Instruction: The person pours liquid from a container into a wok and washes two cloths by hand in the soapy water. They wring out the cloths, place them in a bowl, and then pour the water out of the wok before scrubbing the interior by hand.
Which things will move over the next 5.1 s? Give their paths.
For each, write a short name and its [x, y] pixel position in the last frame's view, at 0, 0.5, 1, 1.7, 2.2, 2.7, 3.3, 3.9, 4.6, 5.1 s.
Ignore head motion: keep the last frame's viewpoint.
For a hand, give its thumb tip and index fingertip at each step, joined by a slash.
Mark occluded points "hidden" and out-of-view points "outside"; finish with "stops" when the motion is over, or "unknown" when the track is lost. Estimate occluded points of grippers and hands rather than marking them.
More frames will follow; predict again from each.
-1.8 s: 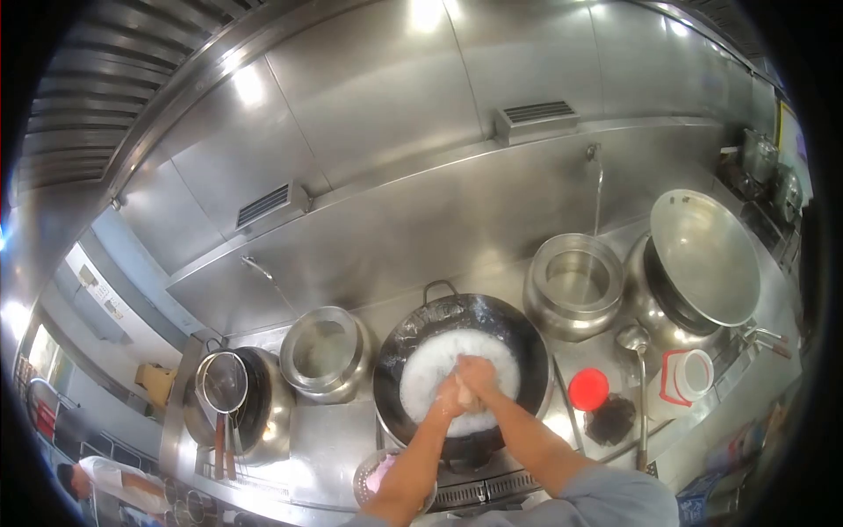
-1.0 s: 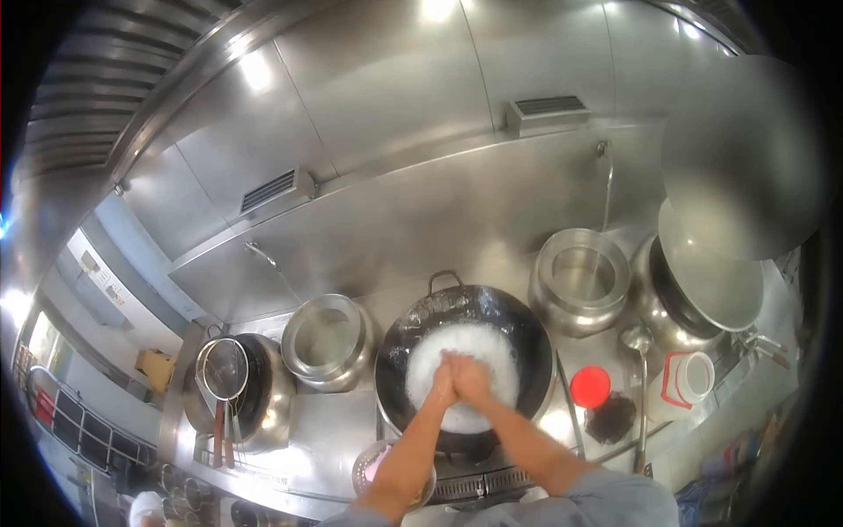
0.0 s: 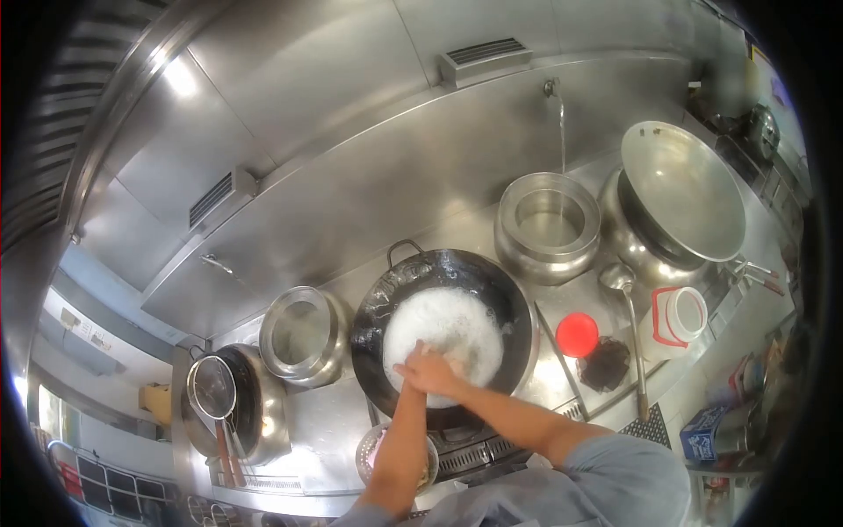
pale beige cloth: [452, 365] [447, 355] [443, 355] [439, 356] [445, 323] [449, 334] [470, 373] [415, 424] [364, 463] [378, 472]
dark gray cloth: [605, 365] [605, 365] [605, 365] [605, 365] [605, 365] [605, 365] hidden hidden [595, 371] [573, 364]
left hand: [431, 349]/[441, 346] [426, 337]/[435, 334] [445, 353]/[440, 336] [425, 334]/[429, 332] [444, 331]/[433, 315] [436, 319]/[444, 318] [472, 345]/[477, 335] [458, 340]/[454, 344] [348, 449]/[348, 444] [348, 456]/[348, 448]
right hand: [412, 354]/[422, 358] [434, 328]/[439, 336] [425, 330]/[429, 335] [428, 325]/[434, 328] [453, 304]/[444, 311] [452, 321]/[450, 315] [457, 372]/[457, 366] [447, 382]/[443, 376] [597, 372]/[609, 349] [588, 362]/[583, 354]

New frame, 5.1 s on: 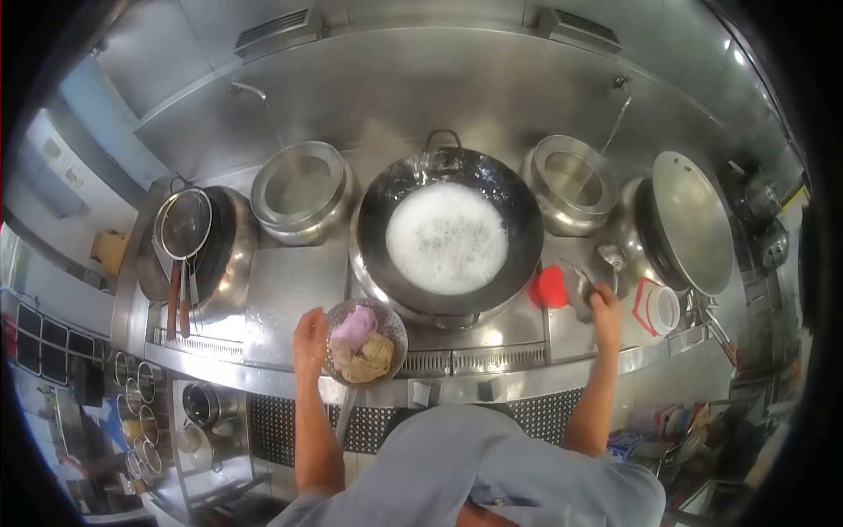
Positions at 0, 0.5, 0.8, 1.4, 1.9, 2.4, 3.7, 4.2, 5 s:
dark gray cloth: [580, 289] [447, 244] [444, 239] [433, 223] [447, 239] [437, 216] [455, 220] [439, 203] [447, 209]
left hand: [325, 317]/[325, 310] [451, 274]/[450, 255] [440, 261]/[447, 254] [454, 239]/[452, 235] [441, 249]/[440, 235] [438, 221]/[454, 227] [447, 222]/[452, 232] [434, 211]/[449, 213] [437, 218]/[441, 225]
right hand: [588, 296]/[583, 289] [455, 247]/[462, 241] [447, 228]/[454, 223] [432, 230]/[439, 229] [451, 228]/[455, 225] [431, 220]/[436, 229] [451, 209]/[449, 222] [431, 224]/[437, 227] [433, 222]/[437, 227]

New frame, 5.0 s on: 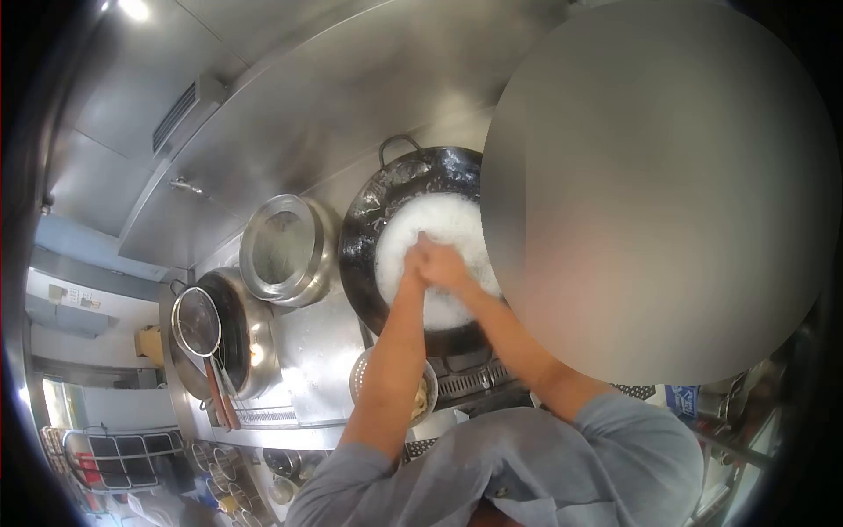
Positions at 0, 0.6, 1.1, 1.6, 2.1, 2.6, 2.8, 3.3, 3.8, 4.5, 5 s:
dark gray cloth: [423, 238] [449, 257] [418, 236] [444, 263] [422, 240] [447, 260] [428, 253] [444, 267] [424, 242] [426, 243] [442, 265]
left hand: [422, 239]/[431, 242] [439, 241]/[446, 249] [421, 233]/[438, 233] [419, 242]/[434, 244] [423, 237]/[439, 237] [419, 235]/[431, 235] [416, 236]/[426, 238] [419, 237]/[434, 242] [434, 242]/[441, 239] [416, 237]/[429, 238] [451, 251]/[454, 249]
right hand: [415, 254]/[424, 254] [440, 223]/[448, 228] [422, 241]/[429, 241] [433, 237]/[438, 242] [406, 251]/[419, 252] [438, 231]/[447, 238] [422, 251]/[430, 249] [431, 233]/[435, 238] [423, 247]/[426, 248] [420, 247]/[425, 253] [426, 225]/[431, 230]

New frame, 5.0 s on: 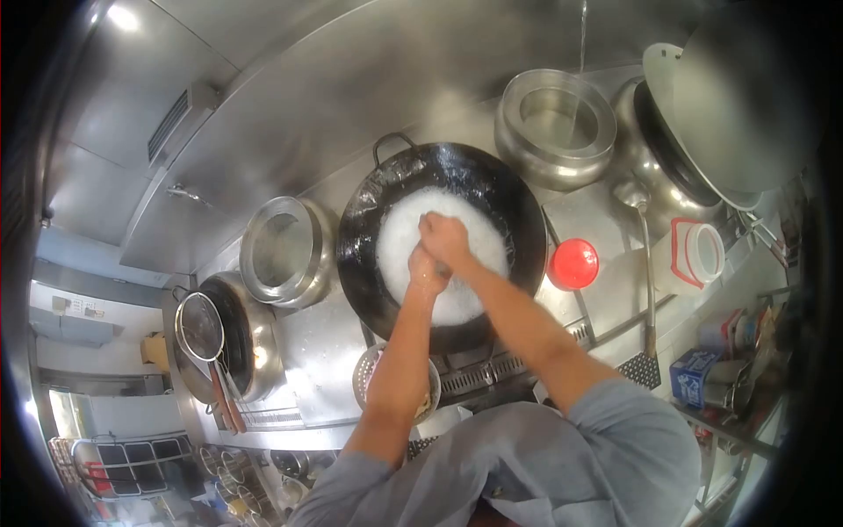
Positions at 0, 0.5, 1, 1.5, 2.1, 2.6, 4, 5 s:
black wok: [441, 246] [441, 246] [441, 246] [441, 246] [441, 246] [441, 246] [434, 260] [429, 271]
dark gray cloth: [440, 262] [428, 234] [430, 244] [453, 238] [434, 244] hidden [592, 394] [605, 419]
left hand: [448, 248]/[452, 245] [450, 252]/[449, 241] [436, 264]/[416, 244] [440, 232]/[428, 225] [426, 232]/[437, 231] [461, 240]/[462, 246] [409, 332]/[408, 345] [369, 344]/[372, 355]
right hand: [422, 222]/[428, 227] [422, 228]/[427, 231] [443, 230]/[450, 226] [462, 225]/[448, 235] [456, 216]/[443, 220] [426, 322]/[446, 314] [628, 378]/[619, 388] [642, 399]/[635, 408]

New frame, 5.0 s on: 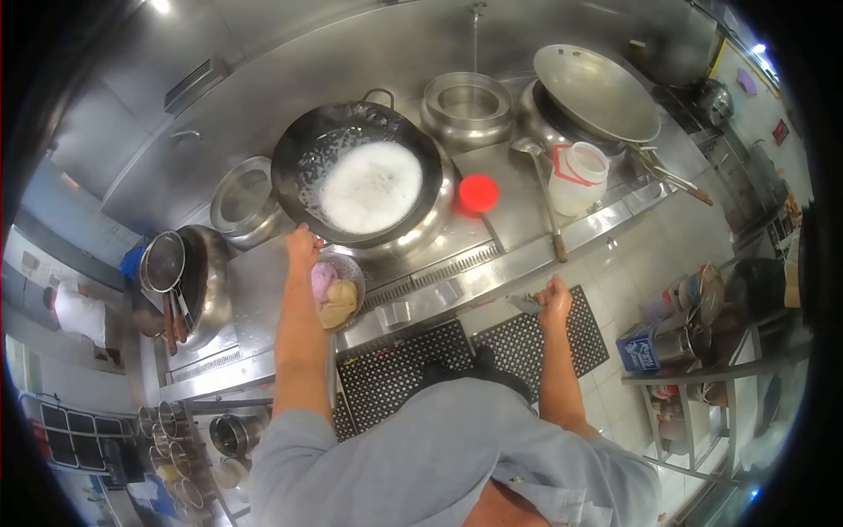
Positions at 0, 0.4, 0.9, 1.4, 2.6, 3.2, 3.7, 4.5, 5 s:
long steel ladle: [544, 192] [544, 192] [544, 192] [544, 192] [544, 192] [544, 192] [544, 192] [496, 110] [482, 109]
left hand: [307, 222]/[309, 230] [307, 228]/[309, 237] [310, 235]/[316, 242] [318, 241]/[322, 249] [338, 246]/[338, 257] [335, 240]/[345, 245] [368, 219]/[377, 220] [377, 229]/[383, 229] [347, 279]/[327, 270]
right hand: [557, 276]/[553, 287] [546, 273]/[542, 280] [399, 275]/[397, 237] [378, 283]/[379, 248] [387, 286]/[390, 249] [473, 233]/[468, 228] [495, 189]/[507, 174] [503, 129]/[507, 133] [484, 103]/[470, 107]

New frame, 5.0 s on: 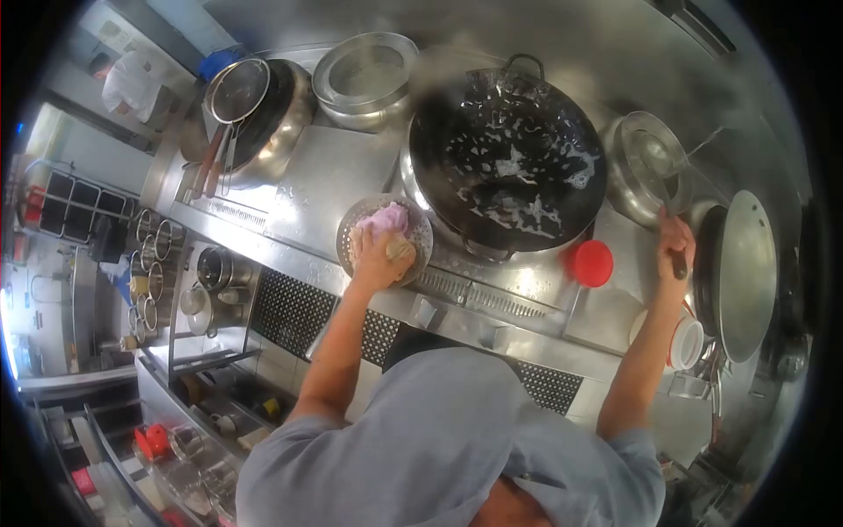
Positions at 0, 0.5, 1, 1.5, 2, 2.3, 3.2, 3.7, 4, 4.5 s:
pale beige cloth: [359, 243] [359, 243] [359, 243] [359, 243] [359, 243] [359, 243] [512, 176] [522, 155] [532, 156] [534, 168]
long steel ladle: [668, 208] [621, 226] [651, 241] [647, 238] [663, 196] [666, 201] [627, 176] [664, 195] [675, 200] [653, 192]
pink cloth: [386, 220] [386, 220] [386, 220] [386, 220] [385, 219] [371, 193] [397, 203] [397, 203] [397, 203] hidden
left hand: [413, 260]/[399, 232] [488, 196]/[485, 168] [561, 173]/[554, 173] [454, 142]/[454, 133] [382, 215]/[376, 201] [366, 170]/[361, 168] [496, 156]/[496, 148] [516, 176]/[521, 161] [528, 168]/[534, 159] [535, 147]/[533, 142]
right hand: [680, 221]/[665, 208] [639, 292]/[620, 265] [620, 325]/[613, 295] [636, 274]/[648, 259] [676, 206]/[666, 199] [681, 232]/[661, 213] [611, 257]/[623, 236] [671, 202]/[664, 199] [672, 231]/[664, 218] [630, 261]/[644, 243]

